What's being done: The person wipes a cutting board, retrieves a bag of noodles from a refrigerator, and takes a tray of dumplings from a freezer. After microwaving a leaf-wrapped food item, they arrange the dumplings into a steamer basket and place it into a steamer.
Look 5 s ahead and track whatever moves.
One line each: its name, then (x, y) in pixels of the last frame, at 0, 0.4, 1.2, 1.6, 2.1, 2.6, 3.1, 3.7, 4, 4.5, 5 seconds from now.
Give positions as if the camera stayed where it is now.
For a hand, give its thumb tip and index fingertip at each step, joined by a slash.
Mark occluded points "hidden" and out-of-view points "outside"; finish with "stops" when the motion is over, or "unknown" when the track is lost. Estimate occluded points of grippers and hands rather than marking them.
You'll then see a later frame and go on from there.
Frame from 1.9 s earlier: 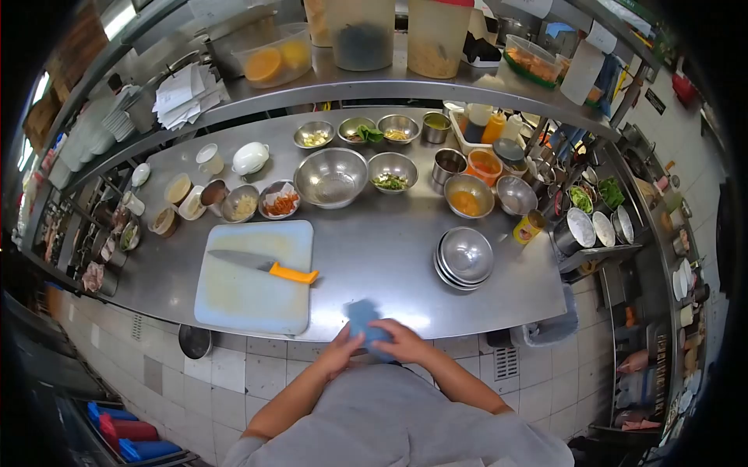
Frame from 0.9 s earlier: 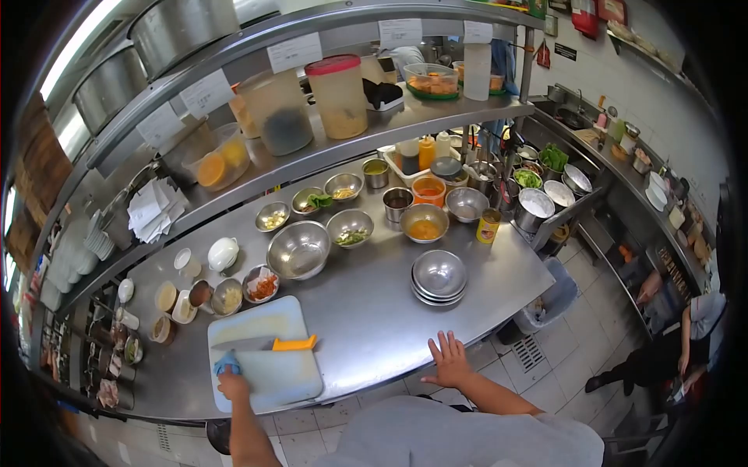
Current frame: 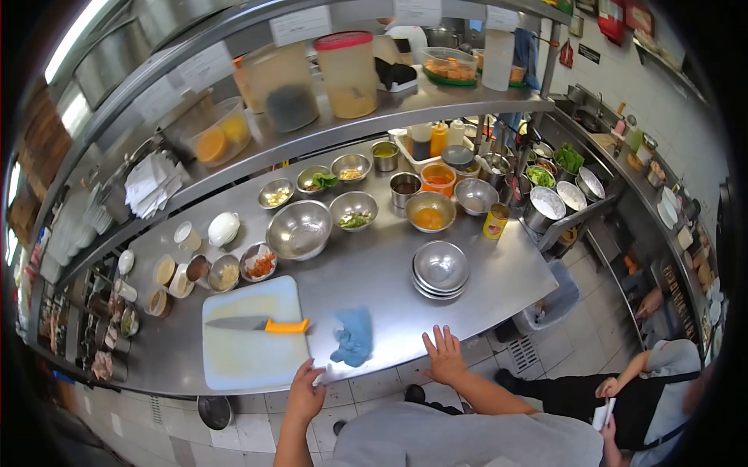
left hand: (324, 382)/(324, 369) (268, 460)/(272, 463) outside outside outside (119, 466)/outside outside unknown
right hand: (423, 371)/(426, 333) (402, 379)/(418, 344) (313, 430)/(316, 419) (191, 417)/(193, 409) (170, 430)/(173, 423) (159, 427)/(164, 422) (95, 395)/(96, 391) (109, 411)/(112, 410) (99, 406)/(102, 406) (90, 415)/(93, 415) (85, 418)/(87, 417)

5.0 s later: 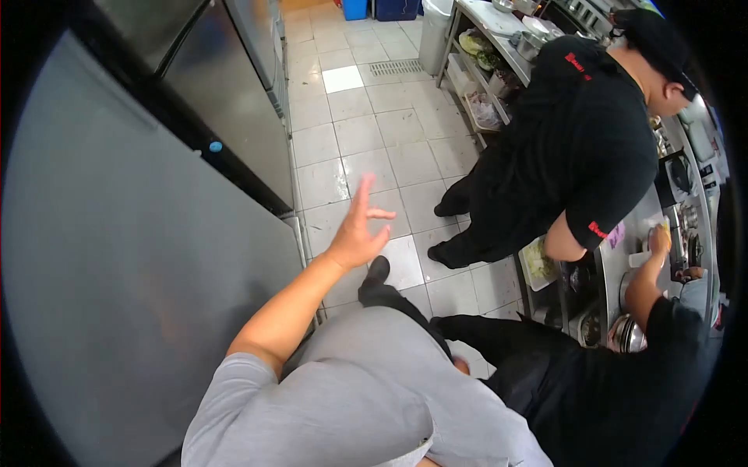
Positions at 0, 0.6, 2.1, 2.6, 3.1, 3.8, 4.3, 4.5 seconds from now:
left hand: (388, 230)/(374, 174) (328, 46)/(311, 16) outside outside outside outside (238, 15)/(231, 18) (243, 12)/(236, 14)
right hand: (450, 356)/(456, 355) (332, 46)/(333, 44) outside outside outside outside stops

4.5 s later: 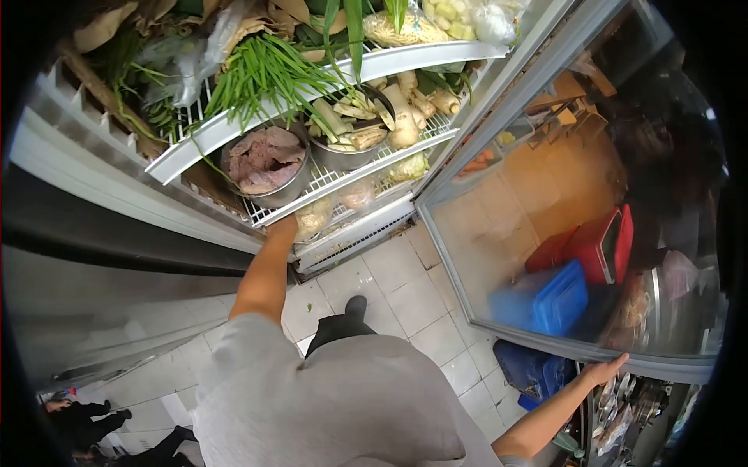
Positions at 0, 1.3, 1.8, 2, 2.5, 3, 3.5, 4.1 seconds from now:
glass refrigerator door: (573, 210) (364, 441) (242, 322) (255, 276) hidden hidden hidden hidden
clear bag of noodles: (312, 218) (232, 459) outside outside (126, 435) (116, 442) (113, 453) hidden
left hand: (286, 206)/(279, 191) (210, 463)/(217, 454) outside outside/(176, 462) (112, 438)/(113, 433) (107, 447)/(105, 443) (103, 456)/(104, 455) unknown
right hand: (627, 352)/(624, 342) (373, 441)/(424, 452) (174, 260)/(198, 229) (218, 274)/(242, 250) (108, 392)/(111, 384) unknown

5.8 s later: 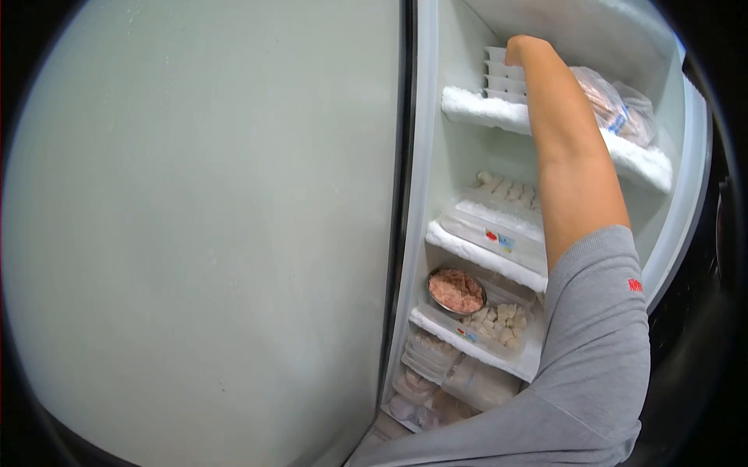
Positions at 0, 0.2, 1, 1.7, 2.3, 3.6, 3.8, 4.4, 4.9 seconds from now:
clear bag of noodles: hidden hidden hidden outside outside outside outside (271, 449) (224, 382)
gray freezer door: (210, 228) (210, 228) (210, 228) (210, 228) (283, 403) (472, 327) stops
white plastic dumpling tray: hidden hidden hidden (462, 290) (520, 456) outside outside (251, 393) (216, 324)

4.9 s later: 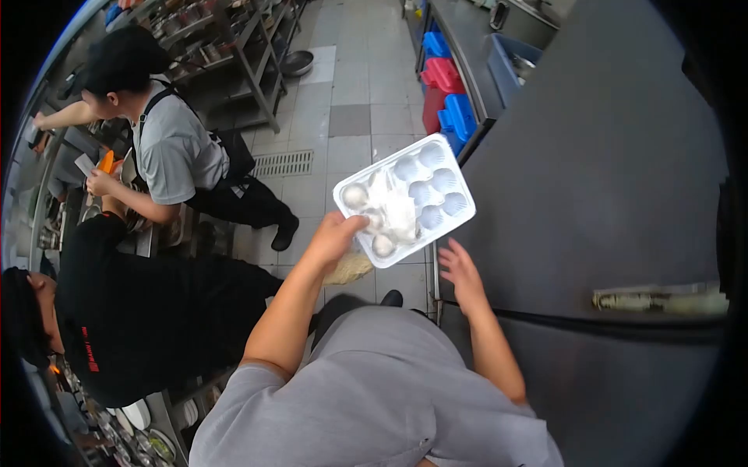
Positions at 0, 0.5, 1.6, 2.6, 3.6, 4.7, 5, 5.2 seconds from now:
clear bag of noodles: (348, 269) (320, 129) (312, 48) outside outside outside stops
white plastic dumpling tray: (404, 200) (369, 97) (377, 17) outside outside stops
left hand: (364, 219)/(371, 216) (337, 99)/(342, 97) (300, 39)/(302, 45) outside outside outside outside outside
right hand: (448, 258)/(449, 241) (388, 88)/(382, 97) (386, 7)/(381, 16) outside outside outside outside outside

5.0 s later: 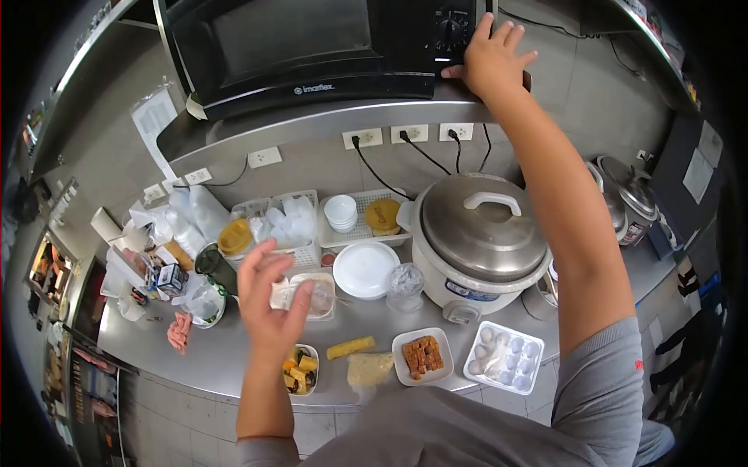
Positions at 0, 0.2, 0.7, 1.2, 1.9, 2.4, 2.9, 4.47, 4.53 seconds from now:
black microwave door: (298, 47) (292, 60) (125, 174) (120, 149) stops
leaf-wrapped food parcel: hidden hidden (264, 61) (275, 46) (567, 204) (557, 413) (507, 354) (542, 381) (542, 384)
leaf-wrapped food parcel: hidden hidden (317, 47) (317, 47) (347, 29) (331, 17) (335, 236) (306, 377) (306, 377)
left hand: (306, 284)/(289, 257) (256, 275)/(219, 237) (175, 298)/(139, 242) (279, 189)/(263, 156) (353, 3)/(325, 15) (347, 17)/(325, 18) (255, 200)/(293, 164) (343, 361)/(352, 355) (329, 348)/(332, 340)
right hand: (456, 64)/(492, 12) (449, 66)/(488, 3) (426, 58)/(425, 23) (252, 54)/(284, 30) (540, 232)/(565, 191) (576, 415)/(565, 401) (529, 351)/(500, 340) (563, 378)/(540, 367) (564, 380)/(542, 368)

